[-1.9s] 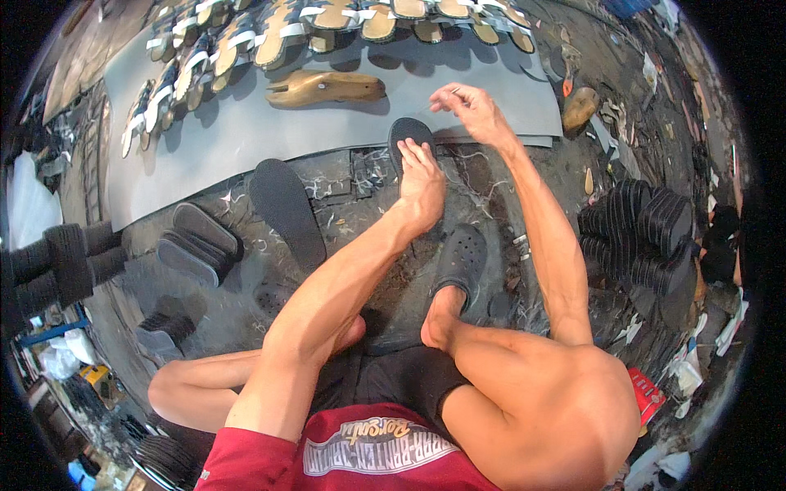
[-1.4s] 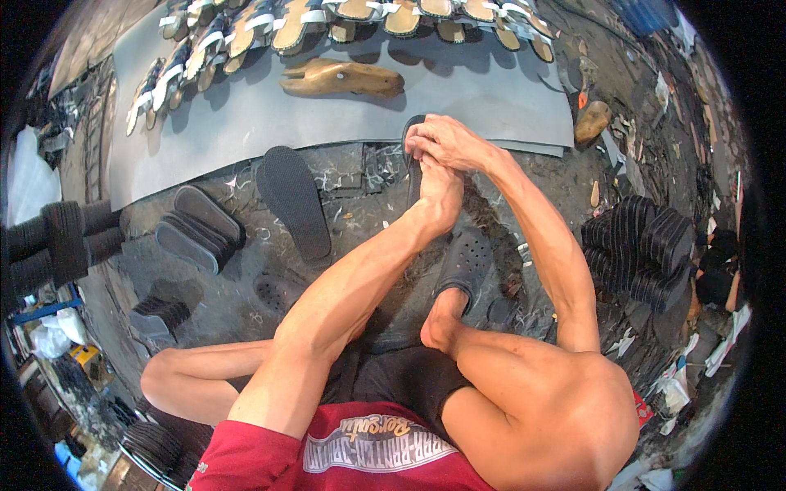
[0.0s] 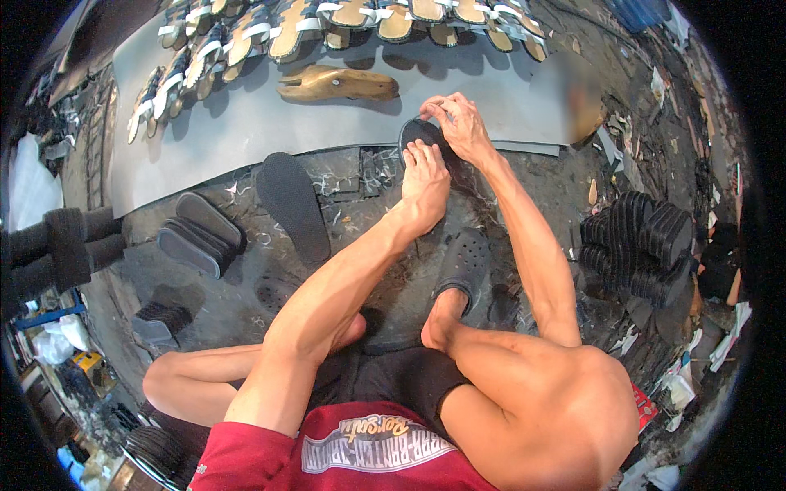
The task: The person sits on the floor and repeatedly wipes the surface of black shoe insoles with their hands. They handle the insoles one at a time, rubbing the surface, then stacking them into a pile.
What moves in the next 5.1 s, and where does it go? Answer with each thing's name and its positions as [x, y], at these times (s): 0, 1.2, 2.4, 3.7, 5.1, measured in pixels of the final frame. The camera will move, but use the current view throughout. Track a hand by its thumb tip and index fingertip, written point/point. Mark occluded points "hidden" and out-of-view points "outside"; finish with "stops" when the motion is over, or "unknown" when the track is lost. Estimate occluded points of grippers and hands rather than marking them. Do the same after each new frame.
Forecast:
thin black insole template: [422, 150] [420, 188] [423, 186] [423, 176] [509, 211]
left hand: [433, 178]/[430, 144] [419, 186]/[448, 136] [414, 192]/[442, 135] [420, 189]/[432, 139] [431, 236]/[378, 209]
right hand: [428, 105]/[423, 110] [420, 218]/[418, 203] [419, 246]/[416, 236] [475, 181]/[473, 188] [427, 196]/[424, 169]

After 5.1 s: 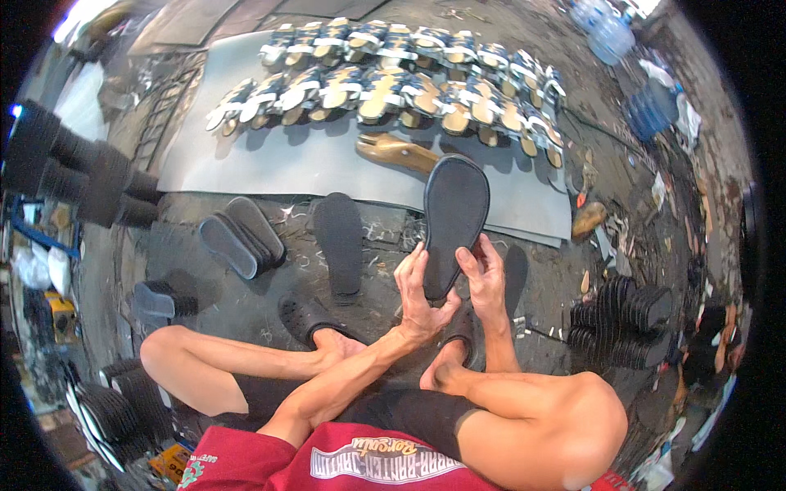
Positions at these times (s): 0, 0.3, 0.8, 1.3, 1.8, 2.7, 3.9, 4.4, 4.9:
thick black sole: [454, 223] [471, 248] [462, 256] [431, 263] [460, 270] hidden hidden hidden hidden
stack of black soles: [241, 237] [241, 237] [262, 216] [252, 211] [281, 189] [429, 269] [423, 290] [164, 254] [166, 253]
left hand: [451, 289]/[423, 251] [342, 236]/[299, 223] [264, 217]/[245, 227] [265, 202]/[265, 209] [296, 197]/[271, 185] [437, 290]/[414, 233] [428, 316]/[403, 259] [166, 233]/[175, 231] [151, 244]/[161, 256]
right hand: [460, 250]/[459, 233] [489, 254]/[488, 248] [478, 266]/[475, 262] [449, 270]/[444, 263] [468, 281]/[462, 269] [454, 290]/[452, 294] [472, 235]/[461, 229] [516, 265]/[499, 270] [500, 265]/[483, 273]

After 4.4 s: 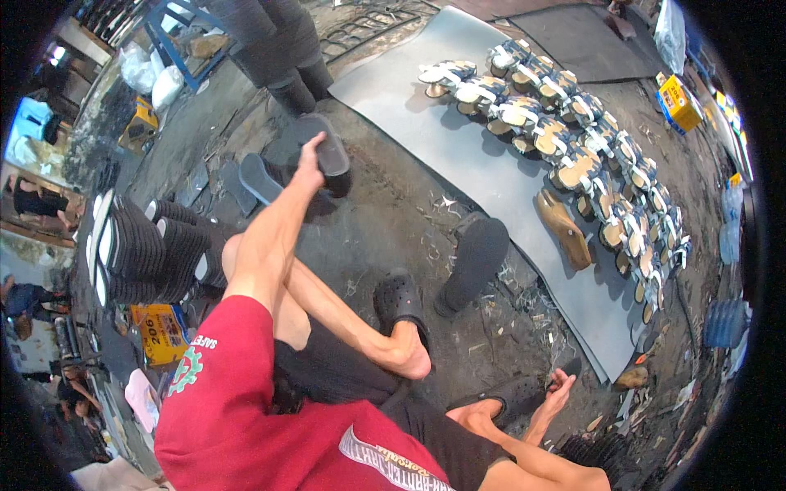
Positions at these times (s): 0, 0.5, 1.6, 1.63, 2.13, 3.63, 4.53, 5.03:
thin black insole template: [560, 378] [560, 378] [560, 378] [560, 378] [560, 378] [560, 378] [560, 378] [567, 401]
stack of black soles: [322, 153] [314, 151] [326, 136] stops
stack of black soles: [263, 180] [263, 180] [298, 167] [300, 165] [307, 154] stops
stack of black soles: hidden hidden hidden hidden [619, 487] [552, 302] [531, 340] [511, 336]
left hand: [326, 134]/[334, 139] [298, 131]/[296, 147] [290, 148]/[301, 162] [294, 146]/[303, 160] [295, 130]/[301, 134] [584, 346]/[563, 296] [510, 368]/[541, 312] [498, 363]/[533, 312]
right hand: [574, 377]/[557, 370] [567, 368]/[548, 364] [563, 375]/[546, 370] [564, 377]/[546, 371] [543, 415]/[533, 420] [537, 384]/[566, 348] [590, 367]/[600, 368] [549, 408]/[568, 411]

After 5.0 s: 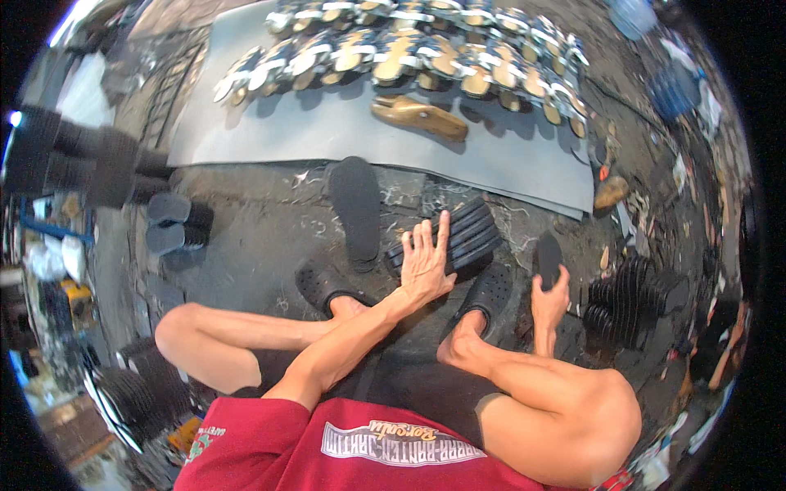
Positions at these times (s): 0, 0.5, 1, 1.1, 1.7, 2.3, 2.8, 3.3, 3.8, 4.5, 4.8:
thin black insole template: [548, 261] [556, 305] stops
stack of black soles: [450, 241] [330, 198] [268, 268] [272, 262] [278, 258] [279, 260] stops
thin black insole template: [356, 209] [356, 209] [370, 193] [394, 203] [373, 175] [338, 169] [330, 164] [330, 164] [330, 164] [366, 147] [461, 165]
thin black insole template: hidden hidden [350, 216] [350, 216] [350, 216] [350, 216] [407, 239] [401, 238] [387, 222] [343, 202] [343, 202]
left hand: [450, 275]/[439, 212] [334, 193]/[324, 186] [263, 252]/[270, 248] [264, 247]/[271, 245] [268, 243]/[277, 241] stops
right hand: [539, 276]/[561, 266] [440, 250]/[458, 223] [390, 217]/[389, 188] [426, 205]/[402, 200] [422, 170]/[392, 171] [357, 233]/[356, 186] [437, 236]/[417, 227] [459, 233]/[409, 235] [411, 233]/[398, 208] [397, 160]/[388, 147] [513, 187]/[454, 184]

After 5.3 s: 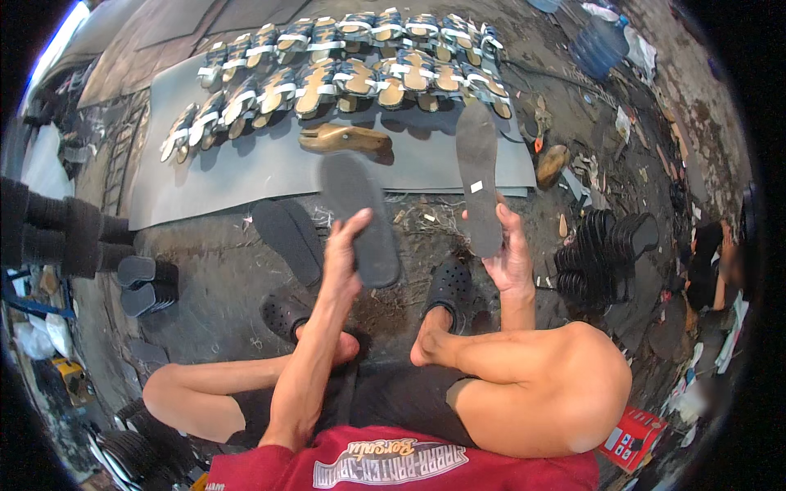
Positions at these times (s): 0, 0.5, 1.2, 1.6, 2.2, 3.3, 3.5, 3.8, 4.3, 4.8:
stack of black soles: [360, 218] [416, 210] [414, 213] [411, 214] [413, 226] [414, 216] [415, 215] [414, 216] [415, 216] [404, 216]
thin black insole template: [479, 178] [472, 193] [422, 183] [421, 182] [422, 196] [418, 194] [419, 193] [417, 195] [419, 195] [413, 189]
left hand: [363, 214]/[364, 210] [429, 208]/[404, 207] [413, 184]/[401, 156] [411, 181]/[401, 155] [413, 176]/[400, 151] [426, 241]/[415, 194] [426, 240]/[413, 197] [425, 241]/[413, 197] [424, 242]/[413, 197] [433, 224]/[425, 197]
right hand: [505, 206]/[483, 190] [469, 238]/[479, 212] [414, 245]/[429, 206] [411, 244]/[428, 205] [429, 270]/[438, 235] [434, 228]/[445, 197] [435, 225]/[441, 197] [436, 225]/[442, 196] [435, 225]/[441, 196] [478, 138]/[466, 151]

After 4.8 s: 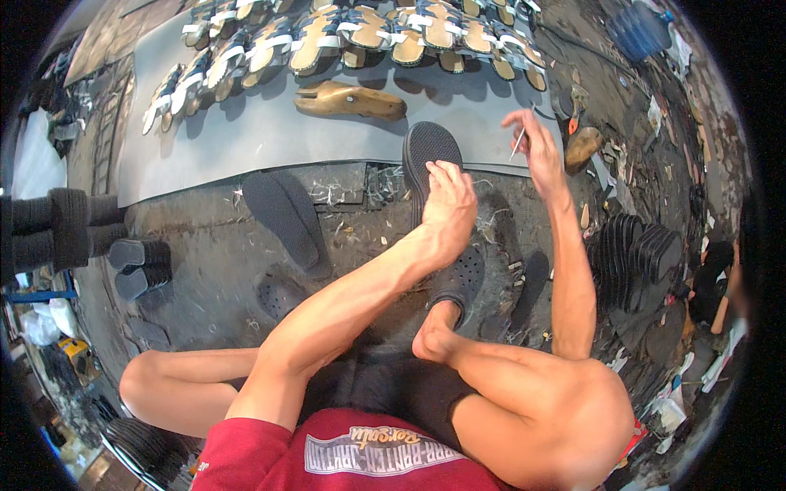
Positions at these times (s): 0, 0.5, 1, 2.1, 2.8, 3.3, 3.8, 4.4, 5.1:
stack of black soles: [421, 193] [423, 199] [420, 188] [435, 195] [430, 205] [431, 205] [434, 201] [434, 201] [437, 183]
thin black insole template: [436, 172] [434, 179] [438, 168] [439, 187] [441, 185] [441, 187] [443, 188] [442, 188] [446, 176]
left hand: [453, 206]/[447, 173] [462, 211]/[457, 177] [451, 207]/[450, 173] [441, 225]/[452, 172] [441, 200]/[452, 166] [444, 201]/[455, 167] [444, 211]/[462, 160] [441, 212]/[462, 159] [467, 250]/[424, 195]
right hand: [518, 116]/[500, 128] [424, 162]/[430, 166] [432, 115]/[429, 121] [473, 236]/[473, 230] [439, 214]/[438, 202] [439, 215]/[439, 206] [451, 263]/[450, 258] [481, 238]/[477, 241] [443, 214]/[473, 196]

